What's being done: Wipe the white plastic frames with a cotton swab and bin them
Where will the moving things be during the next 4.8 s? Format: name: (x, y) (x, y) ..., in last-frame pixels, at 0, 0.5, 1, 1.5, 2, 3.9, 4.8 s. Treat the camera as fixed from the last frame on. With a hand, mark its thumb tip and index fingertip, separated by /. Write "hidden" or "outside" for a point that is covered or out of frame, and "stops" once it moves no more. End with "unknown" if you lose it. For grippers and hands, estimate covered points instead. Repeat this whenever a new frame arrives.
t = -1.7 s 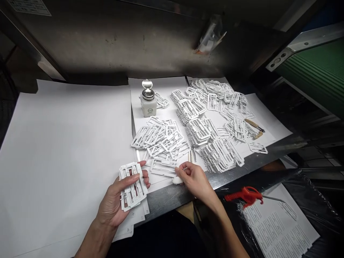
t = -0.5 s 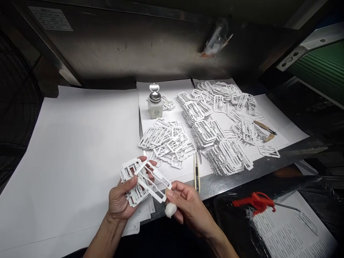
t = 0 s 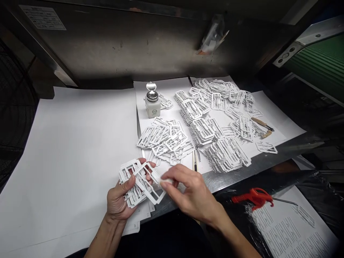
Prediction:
stack of white plastic frames: (132, 183) (133, 183) (133, 184) (134, 184) (138, 180) (171, 192) (142, 187)
white cotton swab: (164, 181) (169, 179) (169, 178) (170, 195) (171, 213) (303, 209) (233, 185)
left hand: (136, 176)/(141, 162) (138, 175)/(142, 161) (138, 176)/(141, 162) (140, 175)/(143, 159) (143, 169)/(152, 160) (174, 183)/(175, 169) (152, 179)/(152, 166)
right hand: (166, 184)/(161, 179) (170, 182)/(166, 175) (168, 179)/(165, 175) (165, 183)/(168, 188) (156, 201)/(161, 193) (289, 186)/(277, 189) (182, 139)/(186, 137)

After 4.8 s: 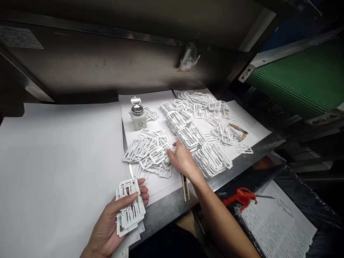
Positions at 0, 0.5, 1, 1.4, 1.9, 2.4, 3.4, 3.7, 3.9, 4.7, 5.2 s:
stack of white plastic frames: (130, 206) (121, 199) (133, 208) (132, 206) (133, 207) (135, 206) (136, 205) (133, 205) (134, 206) (129, 205) (140, 208)
white cotton swab: (216, 189) (180, 181) (171, 186) (165, 208) (169, 190) (173, 178) (160, 202) (171, 205) (160, 225) (165, 216) (169, 218)
white plastic frame: hidden (157, 187) (150, 199) (149, 195) (150, 196) (152, 195) (153, 193) (149, 192) (150, 192) (152, 195) (158, 197)
left hand: (140, 195)/(140, 181) (136, 188)/(136, 175) (151, 197)/(148, 195) (150, 193)/(146, 184) (153, 194)/(149, 185) (153, 194)/(150, 187) (153, 193)/(151, 186) (150, 192)/(147, 186) (151, 193)/(149, 187) (145, 190)/(141, 180) (154, 190)/(155, 190)
right hand: (169, 149)/(172, 147) (168, 174)/(171, 173) (170, 179)/(169, 178) (166, 209)/(163, 202) (168, 194)/(166, 187) (171, 183)/(170, 176) (159, 204)/(156, 197) (169, 207)/(168, 208) (160, 212)/(163, 216) (161, 202)/(167, 214) (162, 204)/(170, 215)

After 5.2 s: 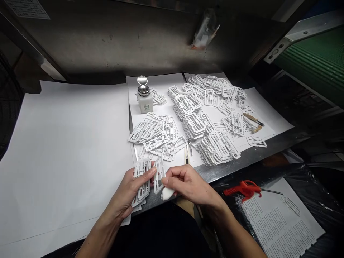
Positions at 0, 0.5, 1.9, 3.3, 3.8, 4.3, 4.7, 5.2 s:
stack of white plastic frames: (141, 182) (142, 182) (139, 178) hidden (131, 168) (129, 169) (126, 170) (132, 170)
white cotton swab: (167, 193) (171, 165) (159, 192) (174, 159) (181, 129) (171, 115) (166, 107) (166, 107)
cream utility knife: (187, 155) (187, 155) (187, 155) (187, 155) (187, 155) (187, 155) (182, 163) (177, 184)
white plastic frame: (159, 175) (146, 178) (142, 174) hidden hidden hidden hidden hidden
left hand: (156, 169)/(157, 169) (144, 168)/(157, 166) (143, 167)/(150, 161) unknown
right hand: (161, 180)/(169, 191) (173, 162)/(171, 163) (155, 195)/(151, 190) (174, 168)/(176, 154) (185, 126)/(184, 124) (165, 104)/(167, 105) (187, 158)/(191, 164) (185, 172)/(189, 179)

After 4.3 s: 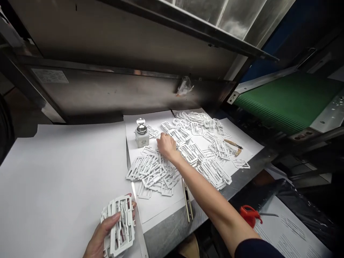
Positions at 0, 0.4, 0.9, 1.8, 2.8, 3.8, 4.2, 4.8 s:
stack of white plastic frames: (129, 214) (127, 216) (134, 215) (141, 212) (143, 228) (139, 237) (147, 237) (153, 237)
white cotton swab: (167, 148) (161, 140) stops
cream utility knife: (187, 200) (186, 198) (184, 224) (172, 234) (190, 206) (170, 202) (177, 215) (181, 214)
right hand: (162, 140)/(163, 140) (186, 191)/(191, 197) (187, 208)/(192, 216) (160, 216)/(160, 227) (175, 204)/(182, 212) (172, 202)/(168, 212) (168, 234)/(172, 222) (171, 234)/(180, 220)

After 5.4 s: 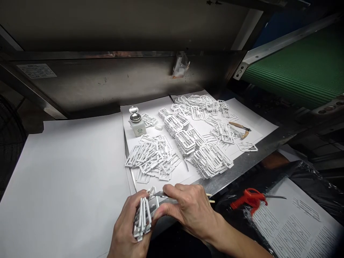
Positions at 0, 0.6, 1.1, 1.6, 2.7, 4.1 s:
cream utility knife: (168, 195) (167, 195) (165, 196) (165, 197) (177, 190) (171, 200)
left hand: (152, 214)/(147, 195) (150, 213)/(145, 194) (148, 212)/(144, 194) (150, 213)/(143, 194) (160, 216)/(153, 195) (164, 220)/(157, 195)
right hand: (155, 215)/(171, 201) (155, 213)/(170, 199) (153, 208)/(170, 200) (152, 208)/(168, 200) (158, 214)/(163, 187) (155, 225)/(158, 198)

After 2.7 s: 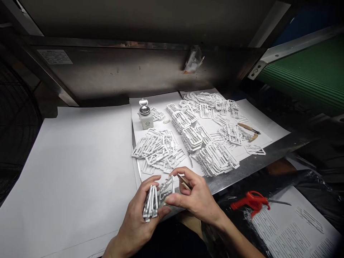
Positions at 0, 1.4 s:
cream utility knife: (184, 182) (176, 191)
right hand: (165, 202)/(169, 178) (161, 212)/(163, 188)

